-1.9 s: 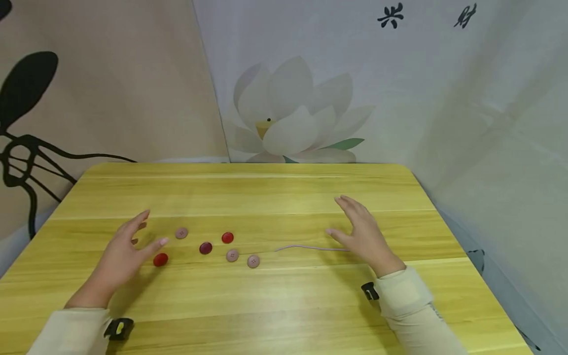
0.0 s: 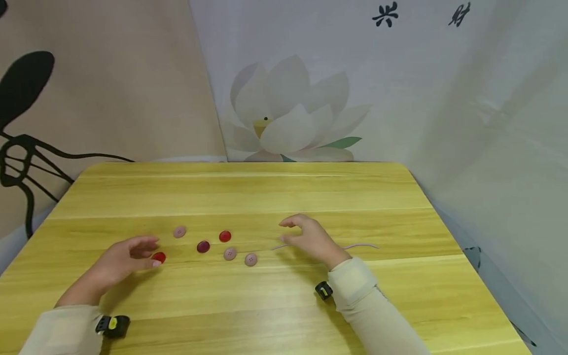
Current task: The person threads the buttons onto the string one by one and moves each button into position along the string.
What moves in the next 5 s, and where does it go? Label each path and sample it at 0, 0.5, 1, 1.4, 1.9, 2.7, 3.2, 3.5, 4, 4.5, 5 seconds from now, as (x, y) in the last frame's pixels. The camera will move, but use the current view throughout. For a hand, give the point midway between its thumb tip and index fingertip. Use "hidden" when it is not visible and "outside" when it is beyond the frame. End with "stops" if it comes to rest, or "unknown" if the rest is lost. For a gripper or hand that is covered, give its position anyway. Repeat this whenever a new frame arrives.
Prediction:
red button: (159, 257) (159, 257) (159, 257) (158, 258) (159, 257) (160, 259) (160, 258) (159, 257) (164, 249) (181, 242) (197, 236)
left hand: (156, 250) (159, 254) (160, 257) (160, 258) (161, 260) (161, 261) (161, 260) (160, 259) (165, 252) (182, 245) (196, 239)
right hand: (275, 231) (270, 236) (266, 244) (271, 249) (271, 250) (271, 251) (272, 250) (273, 250) (271, 244) stops

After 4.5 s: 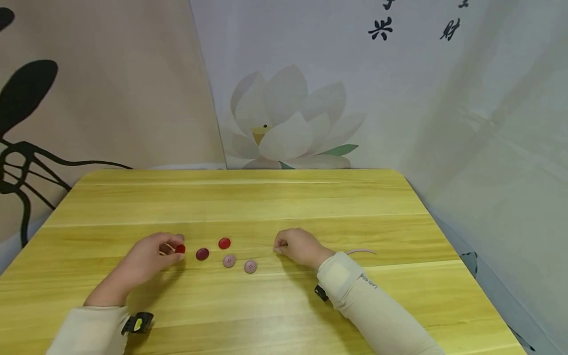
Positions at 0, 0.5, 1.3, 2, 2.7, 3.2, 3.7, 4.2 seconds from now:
red button: (180, 248) (197, 242) (215, 236) (229, 232) (248, 232) (262, 234) (268, 234) (270, 236)
thin pink string: (352, 252) (351, 253) (346, 253) (344, 253) (342, 253) stops
left hand: (181, 251) (195, 245) (212, 238) (226, 233) (245, 234) (258, 234) (263, 236) (267, 237)
right hand: (271, 251) (270, 249) (271, 243) (274, 239) (278, 237) (276, 239) stops

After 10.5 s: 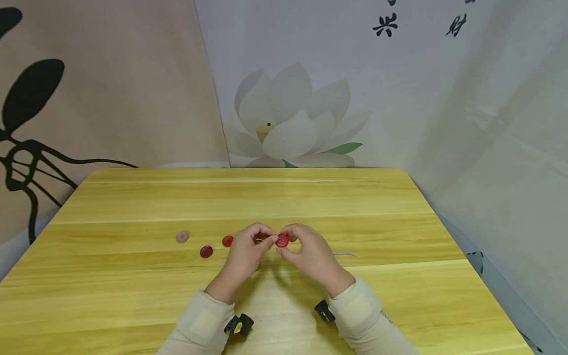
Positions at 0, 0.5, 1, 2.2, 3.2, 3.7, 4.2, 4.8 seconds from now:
red button: (282, 241) (284, 242) (287, 243) (304, 246) (315, 243) (319, 244) (323, 245) (325, 245)
thin pink string: (338, 253) (340, 254) (344, 254) (290, 241) (298, 239) (300, 239) stops
right hand: (273, 243) (276, 244) (280, 246) (297, 251) (307, 247) (311, 248) (315, 250) (318, 250)

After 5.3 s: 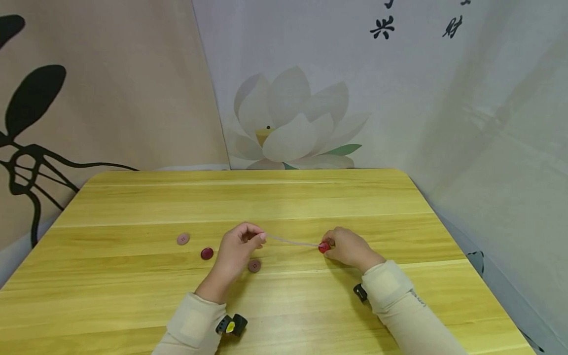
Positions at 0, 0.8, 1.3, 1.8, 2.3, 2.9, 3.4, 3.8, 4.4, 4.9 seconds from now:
thin pink string: (304, 244) (300, 247) (293, 249) (286, 248) (338, 256) (338, 256) (338, 256) (337, 257) (339, 256) (344, 258)
left hand: (260, 235) (263, 237) (264, 238) (265, 239) (266, 239) (267, 240) (267, 240) (261, 240) (253, 244) (254, 255)
right hand: (319, 250) (306, 238) (294, 235) (281, 237) (271, 240) (266, 241) (268, 242) (273, 243) (276, 243) (280, 241)

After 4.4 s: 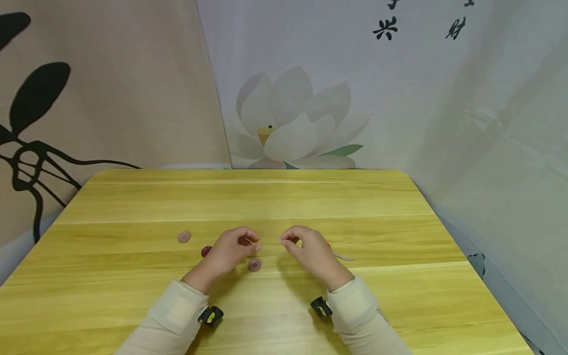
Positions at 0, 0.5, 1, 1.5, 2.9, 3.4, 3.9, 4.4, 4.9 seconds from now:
thin pink string: (340, 256) (344, 258) (300, 255) (301, 256) (302, 256) (301, 255) (302, 256) (301, 257) (348, 260)
pale pink button: (255, 264) (255, 264) (255, 264) (255, 264) (260, 258) (264, 243) (268, 238) (271, 236) (273, 236)
left hand: (253, 243) (255, 254) (255, 262) (255, 262) (259, 262) (263, 245) (265, 239) (268, 237) (271, 237)
right hand: (277, 242) (280, 240) (284, 240) (287, 240) (290, 238) (289, 239) (289, 239) (287, 241) (285, 243)

